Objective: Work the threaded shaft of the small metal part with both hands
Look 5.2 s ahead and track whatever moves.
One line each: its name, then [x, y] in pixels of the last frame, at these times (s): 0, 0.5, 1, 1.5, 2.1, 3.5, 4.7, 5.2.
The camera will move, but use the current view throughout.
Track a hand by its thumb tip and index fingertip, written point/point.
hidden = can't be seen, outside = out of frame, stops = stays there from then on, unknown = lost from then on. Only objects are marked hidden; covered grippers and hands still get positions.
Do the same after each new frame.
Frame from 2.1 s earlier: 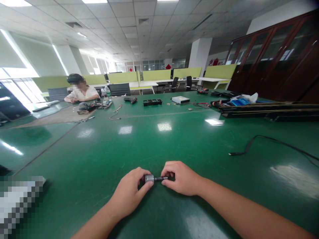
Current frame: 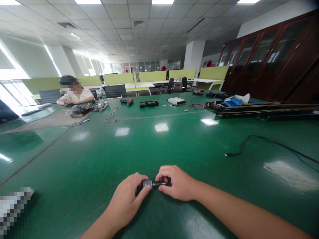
small black coil spring: [158, 183] [158, 184] [158, 184] [158, 185] [158, 185] [159, 184] [170, 182] [173, 181]
right hand: [162, 188]/[158, 185] [161, 189]/[157, 186] [160, 191]/[155, 186] [158, 191]/[155, 187] [160, 192]/[157, 187] [162, 189]/[161, 186] [169, 186]/[169, 185] [171, 185]/[171, 185]

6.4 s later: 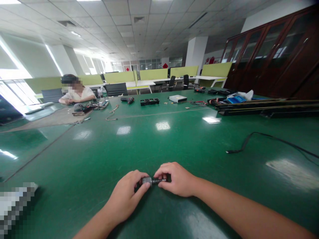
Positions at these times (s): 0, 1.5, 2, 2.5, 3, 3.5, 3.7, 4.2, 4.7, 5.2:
small black coil spring: [157, 181] [158, 182] [158, 181] [159, 181] [159, 181] [172, 179] [173, 179] [170, 179] [157, 180] [157, 181]
right hand: [160, 185]/[155, 181] [158, 189]/[156, 184] [158, 189]/[158, 183] [159, 187]/[160, 183] [160, 187]/[160, 183] [169, 184]/[170, 182] [171, 183]/[172, 182] [166, 184]/[167, 182] [163, 188]/[152, 173] [162, 185]/[157, 181]

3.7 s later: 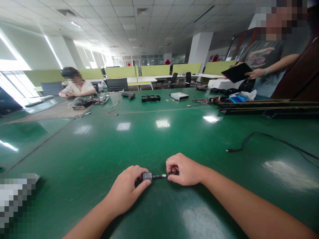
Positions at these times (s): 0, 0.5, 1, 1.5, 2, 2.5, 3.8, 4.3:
small black coil spring: [172, 174] [169, 174] [157, 175] [157, 176] [157, 176] [158, 176] [158, 177] [162, 177]
right hand: [171, 178]/[171, 177] [166, 179]/[166, 177] [162, 183]/[152, 167] [161, 180]/[156, 176] [161, 181]/[156, 178] [158, 182]/[154, 178] [160, 182]/[159, 179] [162, 182]/[163, 179]

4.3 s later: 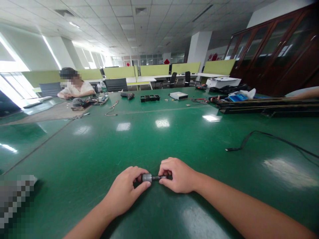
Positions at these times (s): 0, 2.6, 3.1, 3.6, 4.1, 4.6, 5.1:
small black coil spring: [161, 177] [155, 175] stops

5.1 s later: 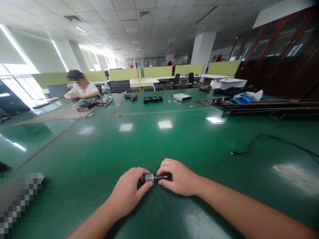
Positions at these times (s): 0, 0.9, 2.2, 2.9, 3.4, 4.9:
small black coil spring: [159, 177] [159, 177] [172, 174] [170, 173] [159, 176] [160, 179]
right hand: [161, 182]/[159, 180] [161, 184]/[159, 179] [171, 180]/[171, 177] [166, 179]/[165, 176] [159, 182]/[159, 177] [160, 184]/[157, 180]

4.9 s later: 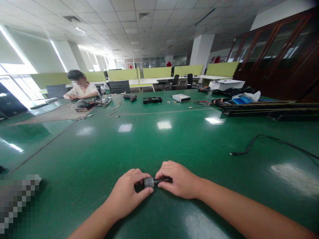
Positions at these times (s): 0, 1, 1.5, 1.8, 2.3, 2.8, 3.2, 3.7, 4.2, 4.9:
small black coil spring: [159, 181] [159, 181] [160, 182] [160, 181] [163, 181] [168, 180] [170, 180] [174, 178] [160, 180] [159, 181]
left hand: [151, 189]/[153, 183] [151, 187]/[152, 182] [151, 188]/[152, 182] [151, 187]/[153, 182] [151, 187]/[152, 182] [151, 187]/[152, 182] [151, 188]/[152, 182] [152, 187]/[152, 182] [151, 187]/[152, 182] [151, 183]/[152, 181]
right hand: [159, 186]/[156, 182] [159, 188]/[157, 184] [159, 188]/[159, 183] [160, 187]/[161, 184] [162, 186]/[163, 183] [165, 186]/[166, 183] [167, 184]/[168, 183] [174, 181]/[173, 180] [164, 185]/[159, 179] [163, 185]/[153, 172]

